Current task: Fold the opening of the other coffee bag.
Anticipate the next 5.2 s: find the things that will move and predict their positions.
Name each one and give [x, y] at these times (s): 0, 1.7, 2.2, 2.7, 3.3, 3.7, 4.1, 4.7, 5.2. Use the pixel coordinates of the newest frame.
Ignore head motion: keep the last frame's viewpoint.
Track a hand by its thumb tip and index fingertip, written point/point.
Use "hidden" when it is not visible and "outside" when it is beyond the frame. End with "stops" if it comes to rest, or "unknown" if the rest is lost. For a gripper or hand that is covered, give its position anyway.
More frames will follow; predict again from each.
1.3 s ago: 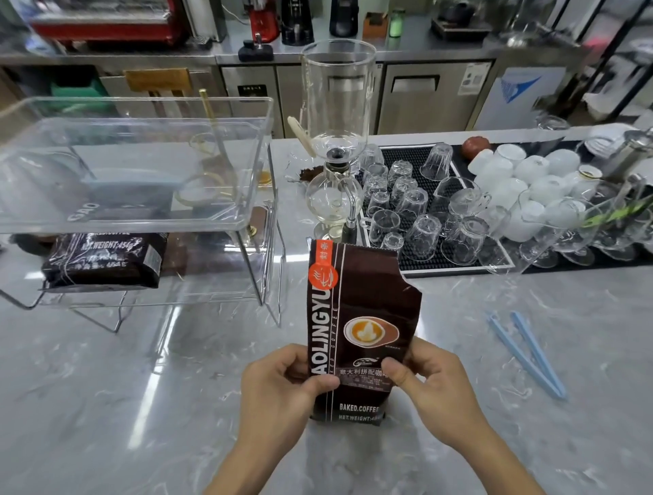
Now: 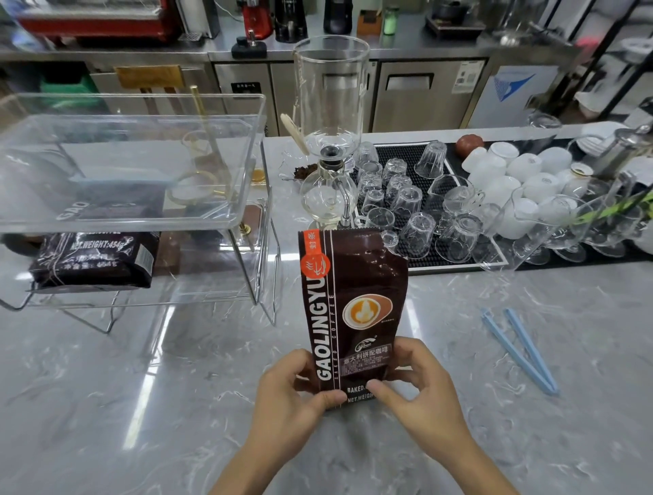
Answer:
dark brown coffee bag: [350, 318] hidden hidden hidden [357, 401] [355, 393] [352, 395] [350, 386] [351, 386]

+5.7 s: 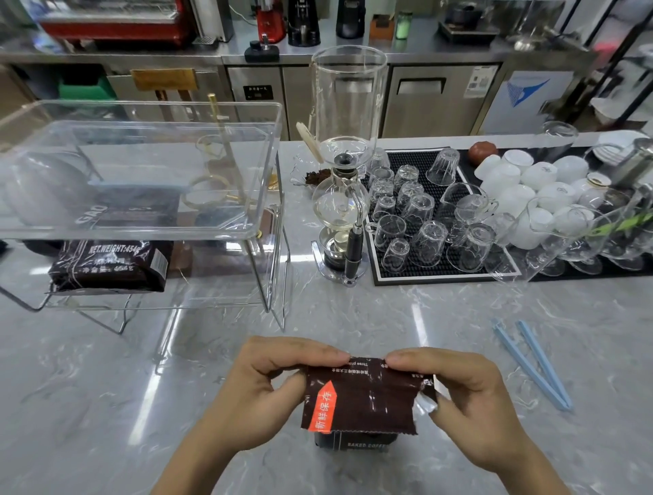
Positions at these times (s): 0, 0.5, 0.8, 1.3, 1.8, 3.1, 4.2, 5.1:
dark brown coffee bag: [361, 404] [364, 428] [365, 429] [365, 425] [365, 424] [371, 415] [373, 417] [367, 417]
left hand: [313, 362]/[345, 347] [371, 387]/[347, 383] [376, 402]/[372, 390] [350, 388]/[351, 395] [335, 384]/[327, 394] [362, 392]/[360, 384] [340, 369]/[359, 382] [345, 370]/[349, 387]
right hand: [409, 383]/[391, 353] [387, 392]/[387, 383] [380, 401]/[374, 394] [387, 398]/[385, 399] [402, 396]/[408, 401] [401, 379]/[379, 380] [417, 373]/[388, 391] [412, 373]/[386, 385]

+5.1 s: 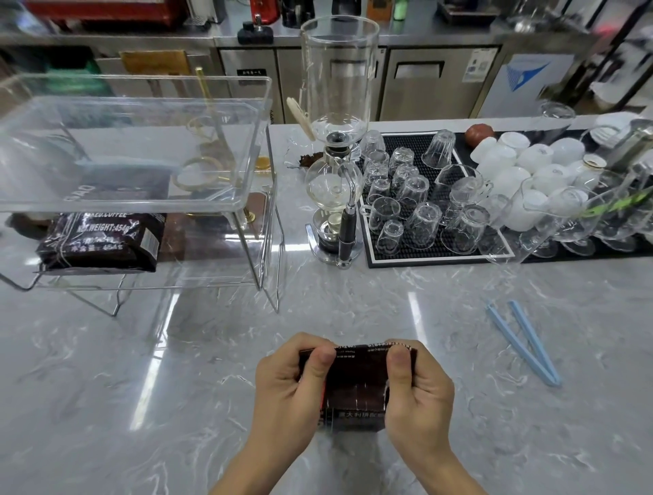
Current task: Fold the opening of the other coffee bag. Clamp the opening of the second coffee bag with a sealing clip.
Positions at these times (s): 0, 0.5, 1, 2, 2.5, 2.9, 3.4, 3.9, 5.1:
dark brown coffee bag: [356, 388] [360, 389] [375, 399] [374, 397] [369, 396] [372, 398] [397, 395] [401, 380] [410, 372]
left hand: [334, 341]/[339, 359] [349, 347]/[355, 351] [392, 373]/[386, 364] [354, 382]/[341, 369] [353, 387]/[347, 375] [350, 389]/[346, 382] [374, 379]/[374, 369] [370, 346]/[376, 342] [381, 342]/[376, 336]
right hand: [402, 344]/[377, 358] [405, 342]/[377, 350] [394, 365]/[395, 360] [409, 379]/[418, 374] [395, 388]/[394, 379] [407, 388]/[393, 371] [440, 376]/[421, 363] [465, 348]/[455, 336] [525, 358]/[528, 350]

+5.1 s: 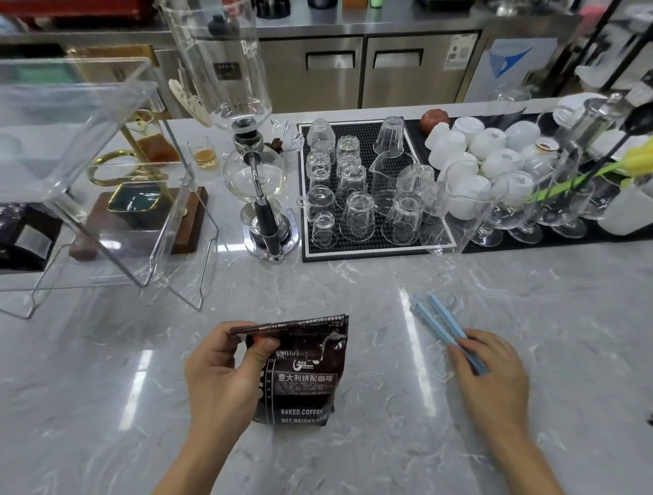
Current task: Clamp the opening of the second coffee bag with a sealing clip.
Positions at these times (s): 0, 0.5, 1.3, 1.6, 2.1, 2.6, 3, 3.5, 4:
dark brown coffee bag: [300, 371] [299, 370] [295, 375] [295, 379] [294, 386] [298, 389] [303, 391] [296, 394] [289, 400]
light blue sealing clip: [449, 335] [427, 305] [337, 320] [319, 326] [297, 340] [293, 341] [298, 342] [292, 344] [290, 349]
left hand: [273, 340]/[265, 334] [276, 336]/[272, 328] [272, 343]/[272, 330] [275, 348]/[272, 335] [282, 352]/[280, 340] [282, 359]/[278, 349] [290, 359]/[287, 346] [278, 365]/[272, 349] [254, 366]/[248, 347]
right hand: [454, 352]/[455, 344] [441, 324]/[438, 312] [362, 333]/[357, 308] [340, 339]/[339, 295] [318, 344]/[317, 294] [312, 341]/[319, 302] [316, 343]/[328, 316] [302, 341]/[333, 321] [298, 355]/[334, 324]

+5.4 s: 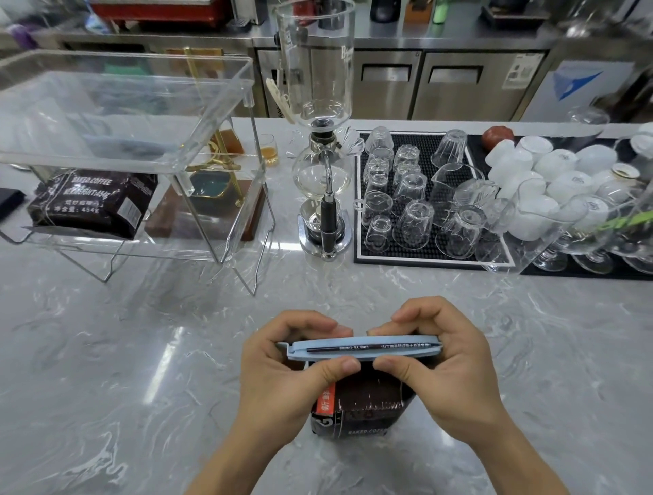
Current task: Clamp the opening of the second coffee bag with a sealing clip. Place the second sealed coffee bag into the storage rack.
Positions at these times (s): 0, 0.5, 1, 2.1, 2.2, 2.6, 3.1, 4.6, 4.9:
dark brown coffee bag: [360, 395] [361, 397] [361, 392] [355, 391] [356, 389] [360, 395] [361, 385] [271, 337] [197, 336]
light blue sealing clip: [363, 348] [365, 353] [362, 335] [361, 346] [362, 339] [365, 345] [363, 330] [274, 270] [197, 266]
left hand: [362, 369]/[341, 330] [362, 369]/[326, 345] [356, 365]/[322, 299] [347, 353]/[347, 348] [339, 356]/[346, 349] [326, 382]/[331, 360] [327, 423]/[314, 373] [224, 407]/[213, 360] [156, 410]/[143, 364]
right hand: [373, 358]/[394, 320] [374, 358]/[406, 338] [374, 352]/[395, 317] [377, 342]/[372, 349] [381, 341]/[372, 347] [393, 368]/[378, 349] [383, 415]/[398, 368] [276, 414]/[296, 350] [214, 413]/[227, 347]

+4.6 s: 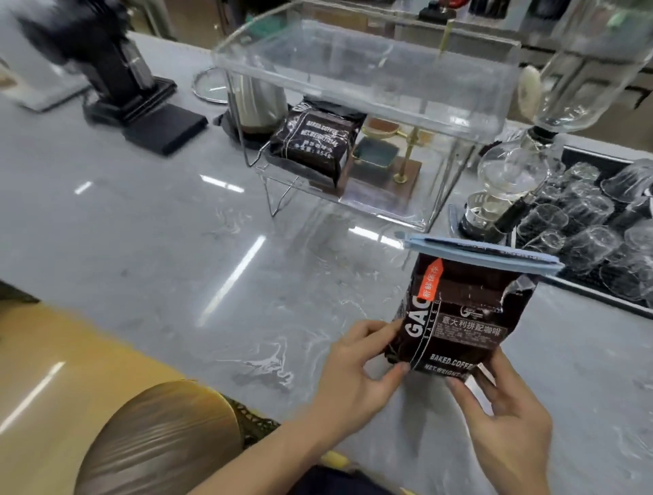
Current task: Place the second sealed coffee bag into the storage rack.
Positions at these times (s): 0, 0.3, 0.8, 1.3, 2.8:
dark brown coffee bag: [461, 314] [395, 292] [348, 258] [358, 215] [385, 135]
light blue sealing clip: [484, 254] [413, 230] [361, 194] [377, 142] [395, 86]
left hand: [404, 360]/[406, 317] [348, 341]/[348, 300] [306, 308]/[302, 271] [317, 261]/[317, 223] [371, 152]/[386, 135]
right hand: [443, 383]/[479, 333] [389, 362]/[418, 310] [344, 325]/[365, 275] [354, 285]/[387, 237] [367, 165]/[394, 126]

